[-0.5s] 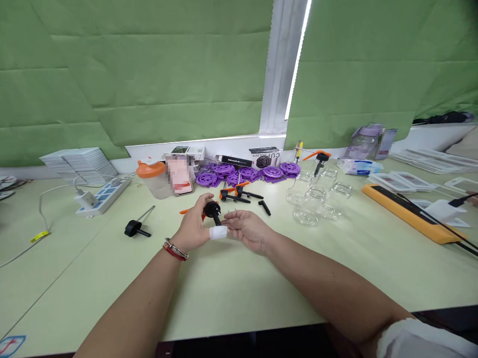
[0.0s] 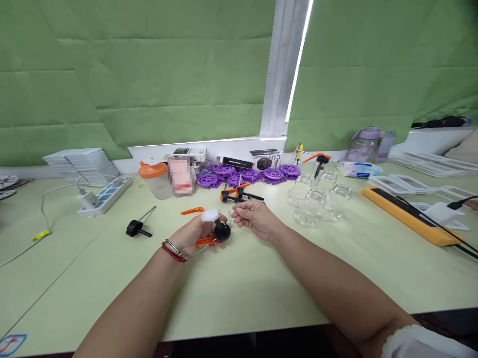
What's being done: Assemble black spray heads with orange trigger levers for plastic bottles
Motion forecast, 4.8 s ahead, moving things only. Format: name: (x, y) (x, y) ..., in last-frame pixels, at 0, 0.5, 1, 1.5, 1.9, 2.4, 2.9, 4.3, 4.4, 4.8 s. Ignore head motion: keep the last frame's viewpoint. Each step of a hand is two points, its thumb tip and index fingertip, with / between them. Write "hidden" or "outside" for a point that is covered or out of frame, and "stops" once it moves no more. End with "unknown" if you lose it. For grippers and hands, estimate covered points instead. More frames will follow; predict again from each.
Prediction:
left hand: (220, 211)/(229, 220) (224, 213)/(232, 223) (227, 215)/(231, 229) (229, 217)/(232, 228) (229, 218)/(232, 229) (230, 219)/(232, 231) (229, 217)/(231, 229) stops
right hand: (235, 211)/(235, 209) (236, 215)/(234, 211) (228, 228)/(227, 225) (228, 231)/(229, 225) (228, 233)/(229, 226) (228, 235)/(230, 227) stops

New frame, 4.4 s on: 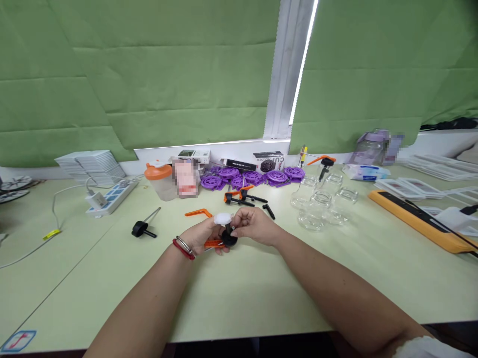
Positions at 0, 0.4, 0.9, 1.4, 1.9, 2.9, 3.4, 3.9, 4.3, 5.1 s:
black spray head with orange trigger: (228, 237) (228, 237) (228, 237) (228, 237) (228, 237) (222, 224) (235, 193) (262, 185) (263, 193) (263, 192)
black spray head with metal stem: (140, 229) (140, 229) (140, 229) (140, 229) (140, 229) (140, 229) (140, 229) (140, 229) (140, 229) (158, 219)
left hand: (231, 217)/(236, 231) (231, 218)/(236, 232) (230, 216)/(235, 233) (230, 216)/(235, 233) (230, 215)/(234, 234) (229, 216)/(231, 215) (241, 229)/(225, 191) (200, 214)/(194, 202) (201, 218)/(203, 210) (171, 220)/(166, 212)
right hand: (232, 237)/(236, 226) (232, 239)/(235, 226) (232, 237)/(235, 227) (232, 238)/(235, 228) (232, 238)/(234, 228) (232, 220)/(235, 222) (241, 207)/(243, 209) (272, 195)/(271, 197) (276, 201)/(273, 200) (251, 206)/(245, 199)

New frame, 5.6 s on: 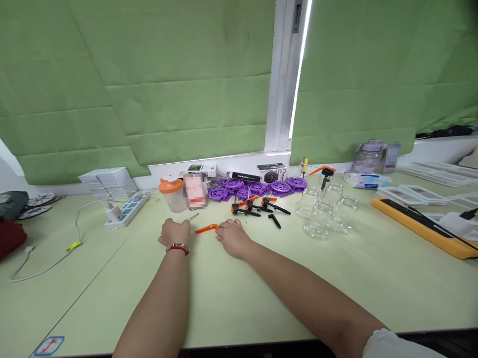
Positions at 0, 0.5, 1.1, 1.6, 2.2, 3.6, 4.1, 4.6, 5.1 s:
black spray head with metal stem: (181, 224) (200, 222) (230, 220) (245, 241) (256, 238) (226, 228) (215, 227) (214, 226) (222, 228)
orange trigger lever: (208, 228) (235, 224) (263, 234) (279, 242) (279, 239) (229, 219) (223, 215) (223, 216) (231, 219)
small metal pin: (242, 230) (242, 230) (242, 230) (242, 230) (242, 230) (242, 230) (242, 230) (243, 236) (253, 226)
right hand: (218, 236)/(221, 240) (246, 226)/(245, 225) (269, 226)/(269, 221) (272, 226)/(271, 225) (272, 227)/(275, 227) (268, 229)/(262, 224) (239, 234)/(247, 234) (253, 241)/(252, 241) (264, 234)/(262, 235)

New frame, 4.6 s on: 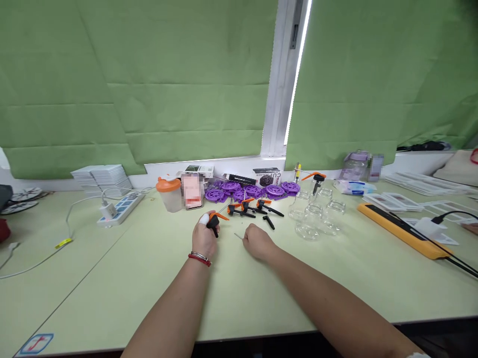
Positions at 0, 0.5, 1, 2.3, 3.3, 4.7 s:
black spray head with metal stem: (213, 223) (220, 225) (239, 234) (242, 238) (240, 239) (227, 224)
orange trigger lever: (220, 216) (227, 219) (248, 229) (252, 230) (249, 232) (230, 215)
black angled nozzle: (269, 222) (269, 222) (269, 222) (269, 222) (269, 222) (248, 231)
small metal pin: (239, 236) (248, 225) (251, 218) hidden hidden hidden
left hand: (210, 214)/(214, 211) (217, 215)/(222, 212) (238, 223)/(246, 222) (241, 224)/(246, 226) (249, 236)/(249, 230) (237, 230)/(231, 219)
right hand: (248, 241)/(247, 241) (259, 234)/(257, 234) (256, 214)/(252, 212) (241, 231)/(238, 230) (245, 238)/(238, 228) (246, 235)/(244, 235)

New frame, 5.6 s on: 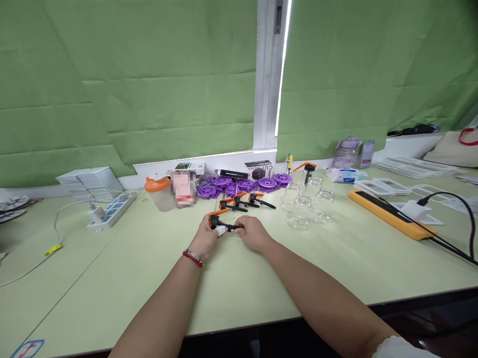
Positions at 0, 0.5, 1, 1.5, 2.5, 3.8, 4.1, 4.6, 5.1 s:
black spray head with metal stem: (215, 222) (215, 221) (211, 213) (225, 219) (229, 226) (220, 227) (221, 228) (228, 242) (229, 244)
orange trigger lever: (219, 212) (219, 212) (214, 212) (224, 207) hidden hidden hidden (214, 248) (216, 248)
black angled nozzle: (238, 227) (235, 228) (232, 235) (234, 236) (235, 238) hidden hidden hidden hidden
left hand: (227, 227)/(220, 218) (225, 225)/(217, 212) (224, 221)/(216, 204) (236, 243)/(223, 202) (242, 248)/(233, 209) (231, 237)/(224, 211) (231, 238)/(228, 215) (231, 238)/(237, 232) (232, 237)/(238, 234)
right hand: (237, 230)/(234, 231) (236, 231)/(224, 223) (226, 230)/(222, 224) (228, 227)/(227, 230) (228, 231)/(230, 234) (235, 218)/(233, 220) (233, 226)/(232, 225) (236, 235)/(233, 236) (234, 238)/(230, 240)

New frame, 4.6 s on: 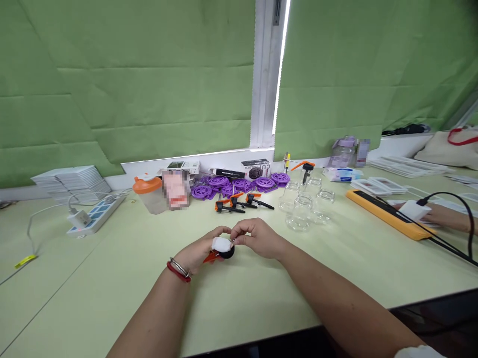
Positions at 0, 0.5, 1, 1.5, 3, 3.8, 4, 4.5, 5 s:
right hand: (234, 241)/(231, 243) (232, 244)/(228, 247) (230, 247)/(227, 246) (230, 251)/(229, 247) (230, 253)/(231, 247) (230, 248)/(226, 247) stops

